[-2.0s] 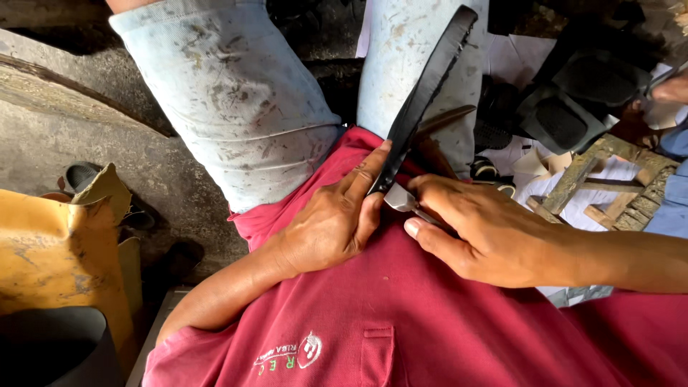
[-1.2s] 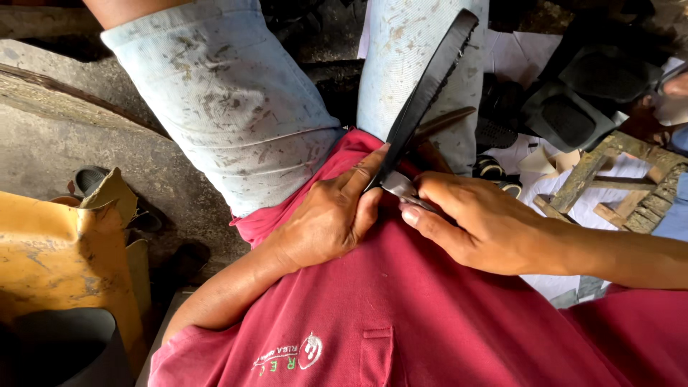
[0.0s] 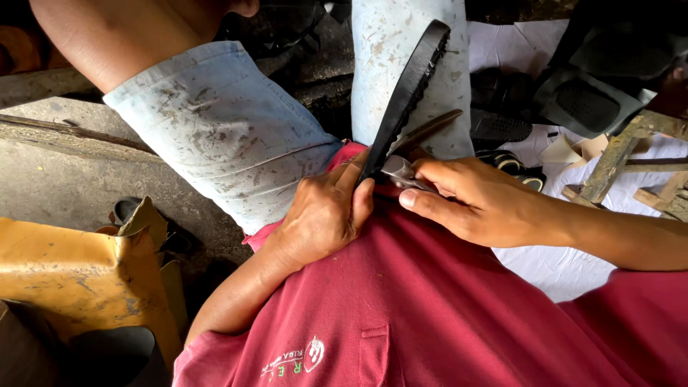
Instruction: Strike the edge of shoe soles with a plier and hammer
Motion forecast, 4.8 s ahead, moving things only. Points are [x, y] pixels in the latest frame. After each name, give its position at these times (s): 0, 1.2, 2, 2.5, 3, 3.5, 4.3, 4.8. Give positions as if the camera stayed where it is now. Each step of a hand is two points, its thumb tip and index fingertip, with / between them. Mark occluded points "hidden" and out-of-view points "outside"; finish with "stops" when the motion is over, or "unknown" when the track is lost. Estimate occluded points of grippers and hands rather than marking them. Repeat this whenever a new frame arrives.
black shoe sole: [404, 99] [369, 92] [339, 119] [280, 101] [286, 97] [253, 69] [272, 89] [275, 106]
metal pliers: [406, 175] hidden hidden outside outside outside hidden hidden
hammer with wooden handle: [424, 140] [424, 140] [414, 187] [275, 199] [292, 123] [275, 142] [259, 77] [285, 173]
left hand: [371, 184]/[375, 152] [332, 147]/[348, 126] [312, 188]/[322, 182] [265, 131]/[261, 121] [261, 124]/[258, 114] [242, 132]/[241, 125] [252, 129]/[246, 119] [273, 109]/[238, 98]

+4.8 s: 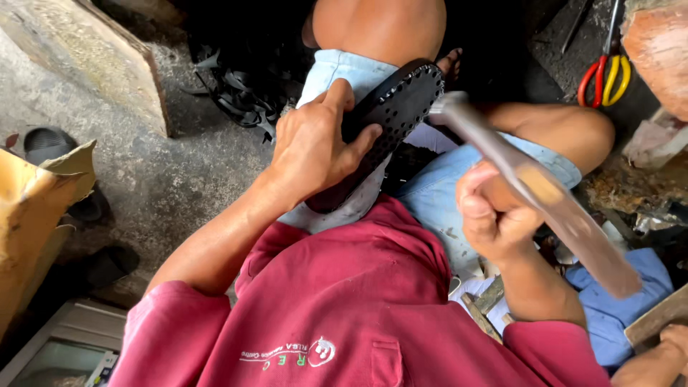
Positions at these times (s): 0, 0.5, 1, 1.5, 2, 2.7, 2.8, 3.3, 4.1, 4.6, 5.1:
black shoe sole: [376, 129] [372, 134] [371, 125] [370, 129] [369, 147] [367, 139] [362, 149] [359, 146] [357, 149] [356, 146] [358, 137]
hammer with wooden handle: [527, 188] [427, 128] [499, 116] [401, 139] [409, 131] [436, 105] [441, 95] [513, 102] [462, 77] [532, 131] [477, 124]
left hand: [374, 130]/[347, 106] [373, 131]/[343, 112] [370, 126]/[339, 109] [365, 128]/[335, 111] [365, 137]/[338, 123] [376, 121]/[333, 103] [387, 111]/[341, 85] [382, 109]/[342, 87] [367, 117]/[332, 97] [360, 114]/[333, 97] [358, 115]/[330, 99]
right hand: [442, 185]/[450, 183] [428, 163]/[459, 145] [467, 167]/[476, 157] [394, 162]/[409, 147] [417, 162]/[438, 146] [416, 145]/[435, 120] [429, 138]/[431, 91] [449, 134]/[458, 96] [429, 129]/[437, 119] [438, 137]/[434, 136] [423, 145]/[426, 138]

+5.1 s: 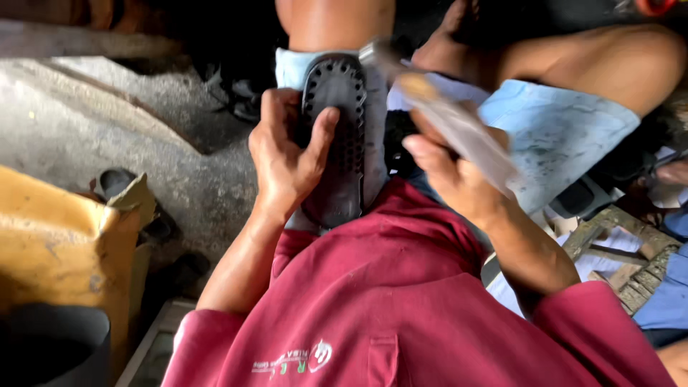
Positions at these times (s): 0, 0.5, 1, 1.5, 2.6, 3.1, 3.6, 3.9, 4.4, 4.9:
black shoe sole: [338, 140] [341, 142] [371, 133] [394, 111] [388, 93] [378, 93] [380, 105] [371, 110] [364, 107] [361, 103]
hammer with wooden handle: [439, 113] [386, 104] [473, 119] [525, 87] [386, 118] [499, 92] [375, 145] [395, 124] [473, 157] [437, 177]
left hand: [331, 118]/[301, 108] [337, 110]/[305, 99] [352, 135]/[322, 112] [346, 130]/[339, 100] [334, 113]/[311, 114] [334, 125]/[311, 109] [315, 130]/[291, 102] [311, 130]/[289, 102] [304, 130]/[283, 102] [305, 126]/[285, 97]
right hand: [406, 135]/[412, 124] [388, 124]/[418, 116] [408, 176]/[431, 166] [478, 150]/[503, 111] [379, 148]/[401, 127] [442, 152]/[460, 128] [375, 164]/[397, 141] [379, 152]/[391, 125] [402, 161]/[416, 139] [384, 166]/[412, 143]

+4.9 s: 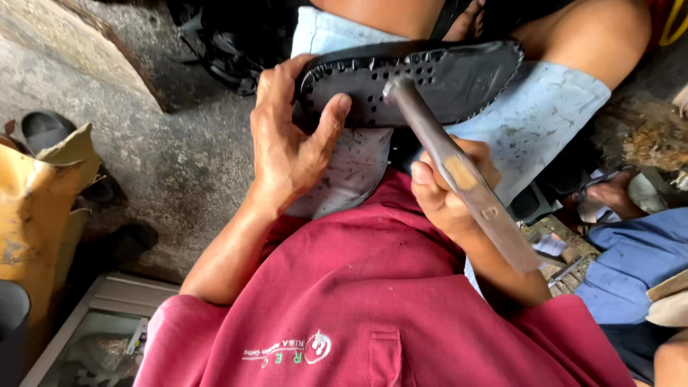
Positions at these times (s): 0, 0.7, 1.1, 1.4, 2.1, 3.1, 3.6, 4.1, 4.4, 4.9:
black shoe sole: [409, 84] [377, 111] [382, 106] [391, 99] [353, 119] [345, 129] [335, 146] [334, 142] [339, 149] [339, 157]
hammer with wooden handle: [460, 174] [484, 124] [587, 171] [466, 142] [451, 143] [426, 114] [447, 118] [475, 124] [503, 203] [410, 95]
left hand: [345, 99]/[319, 61] [326, 145]/[290, 113] [347, 117]/[333, 98] [338, 118]/[327, 103] [324, 161]/[295, 133] [325, 158]/[290, 140] [351, 128]/[310, 101] [347, 133]/[305, 108] [352, 142]/[310, 111] [355, 140]/[310, 113]
right hand: [408, 156]/[438, 135] [442, 156]/[452, 142] [467, 189]/[472, 157] [424, 167]/[426, 153] [425, 165]/[433, 145] [412, 135]/[428, 114] [450, 143]/[464, 135] [430, 156]/[464, 138] [437, 180]/[449, 160] [410, 120]/[415, 87]

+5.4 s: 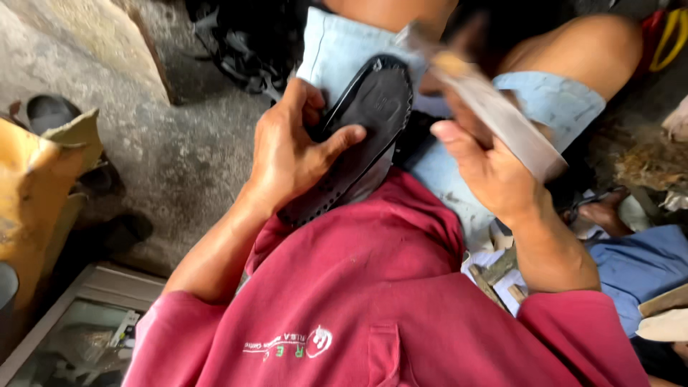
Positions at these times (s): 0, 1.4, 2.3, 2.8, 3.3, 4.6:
black shoe sole: [353, 142] [342, 140] [347, 122] [346, 110] [373, 60] [405, 1]
hammer with wooden handle: [475, 97] [421, 124] [489, 175] [460, 144] [438, 145] [495, 179]
left hand: [359, 142]/[316, 121] [338, 133]/[309, 108] [337, 131]/[310, 99] [339, 114]/[310, 82] [372, 23]/outside outside
right hand: [436, 137]/[448, 112] [412, 143]/[425, 139] [441, 175]/[441, 162] [425, 158]/[444, 147] [419, 165]/[439, 162] [460, 169]/[458, 182]

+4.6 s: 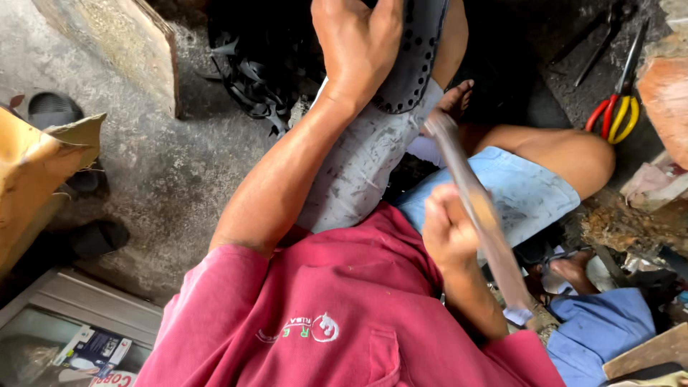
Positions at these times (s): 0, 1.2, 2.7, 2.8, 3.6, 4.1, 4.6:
black shoe sole: [411, 45] [352, 144] [376, 105] [376, 110] [467, 186] stops
hammer with wooden handle: [475, 209] [534, 161] [425, 159] [432, 162] [614, 299] [507, 233] [547, 267]
left hand: outside/[354, 24] [355, 127]/[343, 116] [385, 78]/[357, 76] [383, 81]/[355, 79] [443, 216]/[452, 186] [435, 217]/[446, 192] [425, 221]/[446, 195]
right hand: [445, 196]/[442, 209] [461, 175]/[471, 159] [441, 193]/[445, 178] [415, 181]/[432, 182] [564, 298]/[566, 279] [499, 251]/[538, 246] [576, 278]/[545, 283]

